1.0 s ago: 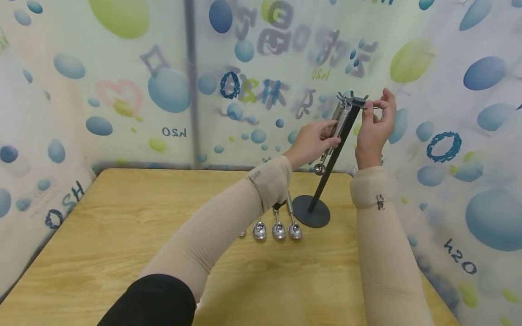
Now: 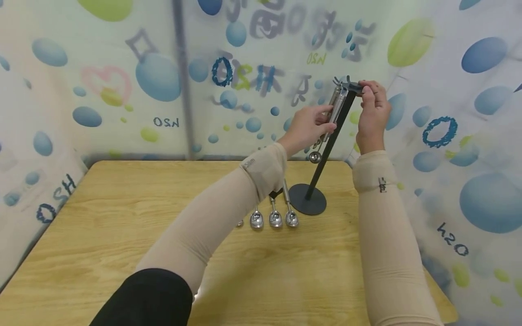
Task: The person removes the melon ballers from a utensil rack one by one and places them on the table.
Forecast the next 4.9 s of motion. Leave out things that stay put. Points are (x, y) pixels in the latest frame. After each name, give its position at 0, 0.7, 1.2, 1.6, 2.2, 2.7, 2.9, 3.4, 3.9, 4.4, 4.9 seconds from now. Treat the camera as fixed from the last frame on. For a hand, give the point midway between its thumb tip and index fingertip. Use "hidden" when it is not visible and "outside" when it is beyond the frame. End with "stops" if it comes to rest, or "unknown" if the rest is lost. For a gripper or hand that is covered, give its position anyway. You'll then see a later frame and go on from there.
steel melon baller: (329, 125) (321, 125) (299, 130) (291, 134) (276, 141) (264, 147) (260, 148) (252, 152) (244, 157) (235, 164) (225, 173)
left hand: (332, 115) (324, 116) (303, 121) (294, 126) (279, 134) (266, 141) (262, 142) (253, 146) (247, 151) (236, 158) (226, 163)

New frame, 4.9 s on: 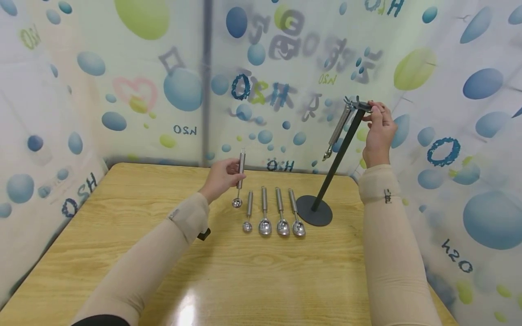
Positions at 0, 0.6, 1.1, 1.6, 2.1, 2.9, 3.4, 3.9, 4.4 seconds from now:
steel melon baller: (240, 178) (235, 189) (234, 193) (233, 201) (233, 205) stops
left hand: (240, 169) (234, 177) (232, 183) (231, 192) (230, 200) stops

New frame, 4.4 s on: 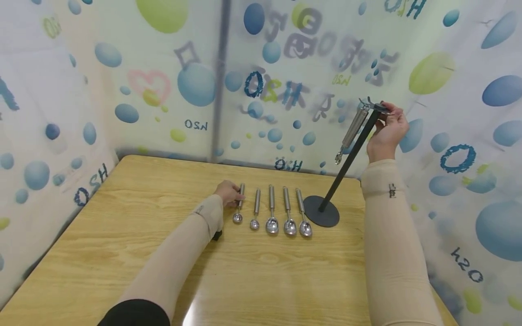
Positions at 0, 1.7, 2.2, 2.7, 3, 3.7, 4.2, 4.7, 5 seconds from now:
steel melon baller: (240, 203) (226, 197) (227, 196) (227, 196) (227, 196) (227, 197) (235, 201) (251, 202) (251, 202)
left hand: (237, 194) (237, 194) (237, 194) (237, 194) (237, 194) (237, 193) (238, 193) (248, 178) (263, 169)
right hand: (387, 104) (382, 107) (385, 104) (384, 106) (383, 102) (384, 101) (384, 101) (380, 109) (377, 122)

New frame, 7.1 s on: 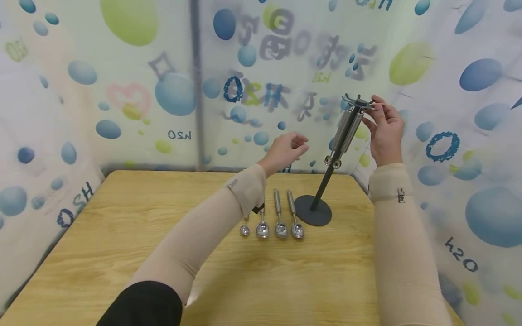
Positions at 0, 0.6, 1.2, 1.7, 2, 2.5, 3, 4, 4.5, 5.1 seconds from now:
steel melon baller: (339, 135) (339, 135) (339, 135) (340, 135) (337, 135) (334, 133) (324, 139) (297, 146) (288, 147) (280, 148)
left hand: (305, 144) (324, 134) (337, 129) (339, 127) (339, 126) (337, 125) (326, 128) (297, 136) (288, 136) (279, 137)

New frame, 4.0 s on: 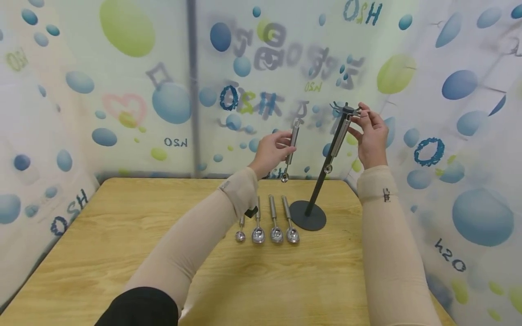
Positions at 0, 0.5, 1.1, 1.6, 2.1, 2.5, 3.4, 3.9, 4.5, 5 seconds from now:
steel melon baller: (291, 151) (283, 152) (273, 153) (264, 155) (257, 159) (254, 162) (227, 177) (213, 191) (205, 209) (205, 215)
left hand: (291, 141) (282, 141) (274, 142) (266, 145) (259, 148) (254, 152) (228, 166) (216, 179) (209, 195) (209, 204)

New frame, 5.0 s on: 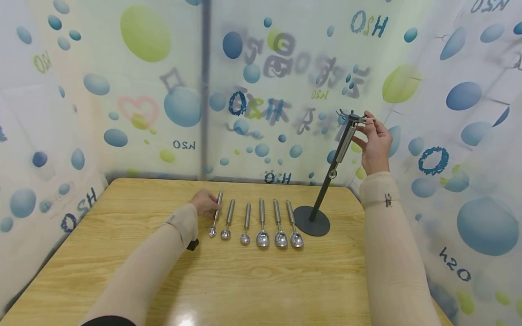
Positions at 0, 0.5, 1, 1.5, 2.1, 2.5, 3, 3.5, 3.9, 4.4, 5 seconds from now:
left hand: (215, 206) (213, 209) (215, 204) (226, 188) (251, 169) (266, 162) (292, 155) (316, 149) (328, 147) (339, 144) (344, 144)

